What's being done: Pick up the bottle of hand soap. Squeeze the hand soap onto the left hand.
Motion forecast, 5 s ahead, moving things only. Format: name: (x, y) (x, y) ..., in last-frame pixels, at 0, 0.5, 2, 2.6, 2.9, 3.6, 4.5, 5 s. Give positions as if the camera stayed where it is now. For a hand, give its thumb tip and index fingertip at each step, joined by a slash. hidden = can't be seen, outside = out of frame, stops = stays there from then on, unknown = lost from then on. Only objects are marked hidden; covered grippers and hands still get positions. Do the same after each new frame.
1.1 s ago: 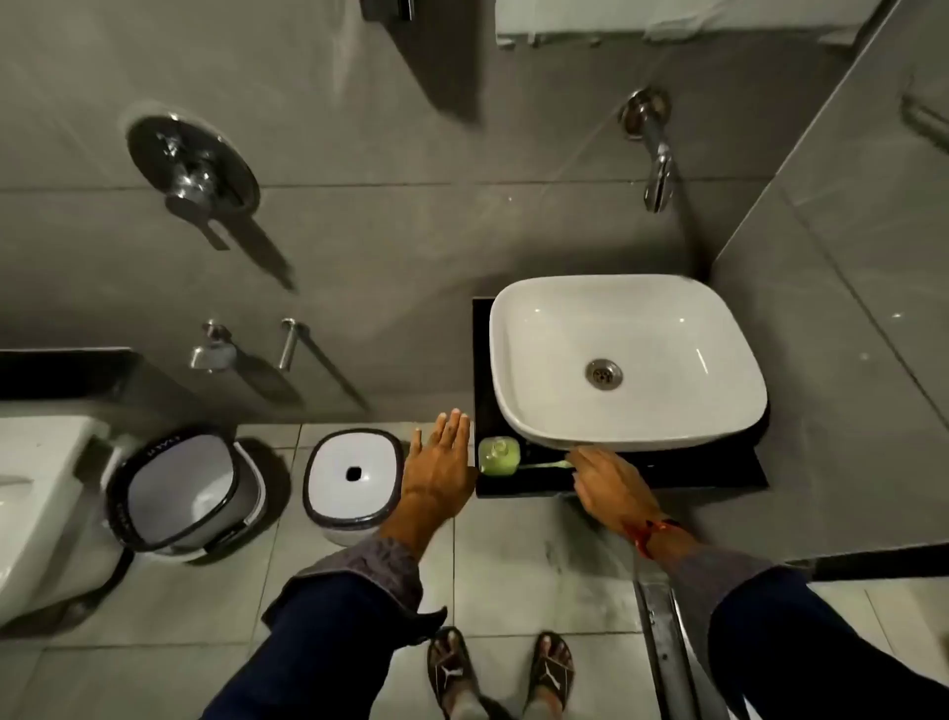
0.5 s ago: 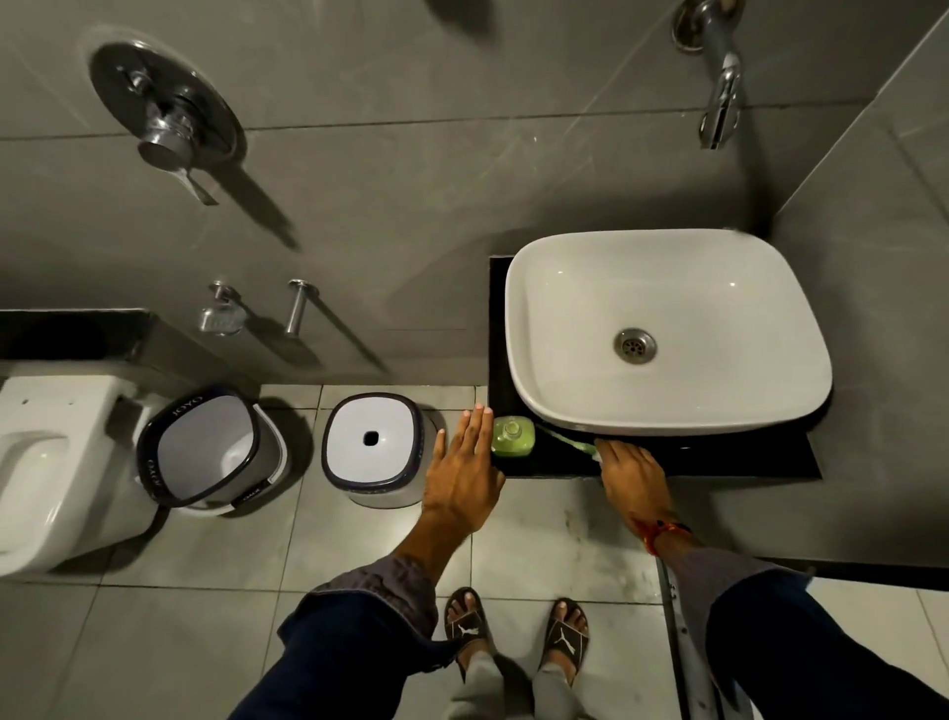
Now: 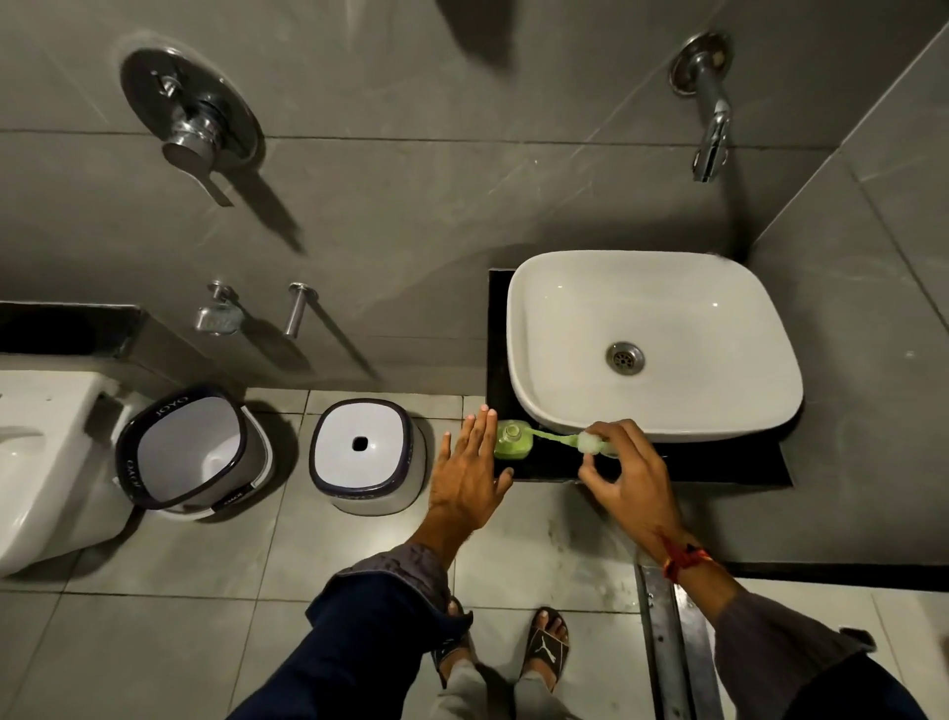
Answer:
soap pump cap with tube: (586, 442) (552, 431) (517, 420) stops
right hand: (591, 457)/(591, 437) (555, 443)/(554, 422) (493, 422)/(523, 447) (496, 423)/(519, 414) (504, 431)/(514, 424) (499, 430)/(515, 415) (509, 433)/(521, 426) (505, 435)/(517, 429)

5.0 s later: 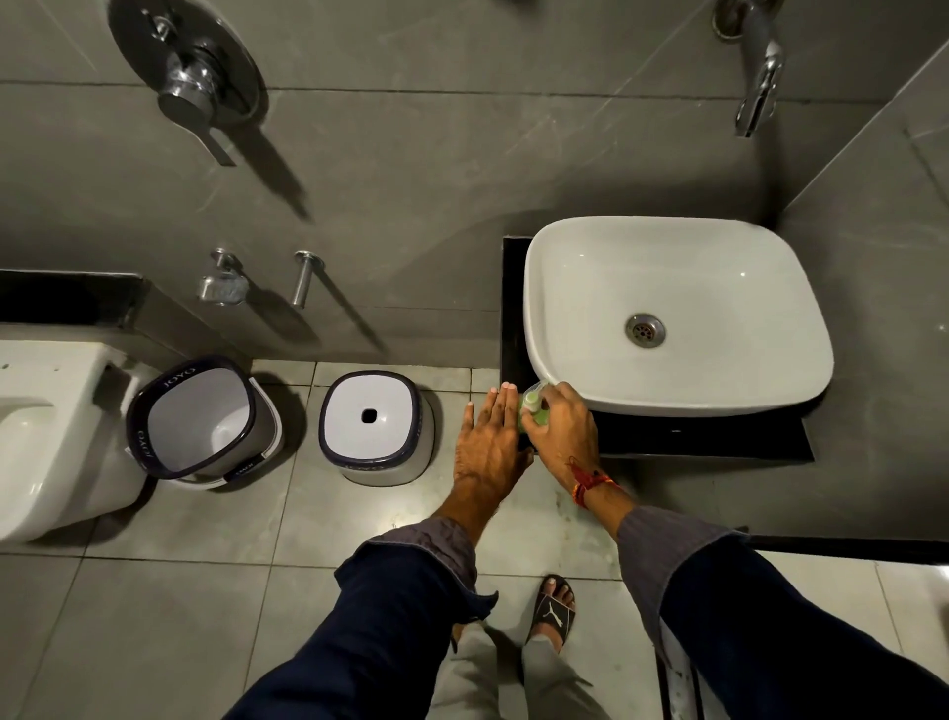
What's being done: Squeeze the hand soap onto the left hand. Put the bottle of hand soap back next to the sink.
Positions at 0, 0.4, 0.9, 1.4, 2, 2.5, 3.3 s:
left hand: (536, 446)/(512, 387) (532, 449)/(512, 387) (531, 451)/(511, 388) (536, 450)/(512, 388) (527, 444)/(510, 388) (531, 440)/(501, 391) (512, 399)/(508, 391)
right hand: (524, 408)/(535, 402) (520, 410)/(538, 401) (522, 405)/(543, 413) (523, 399)/(545, 404) (534, 410)/(550, 414) (558, 409)/(560, 410) (535, 414)/(543, 400)

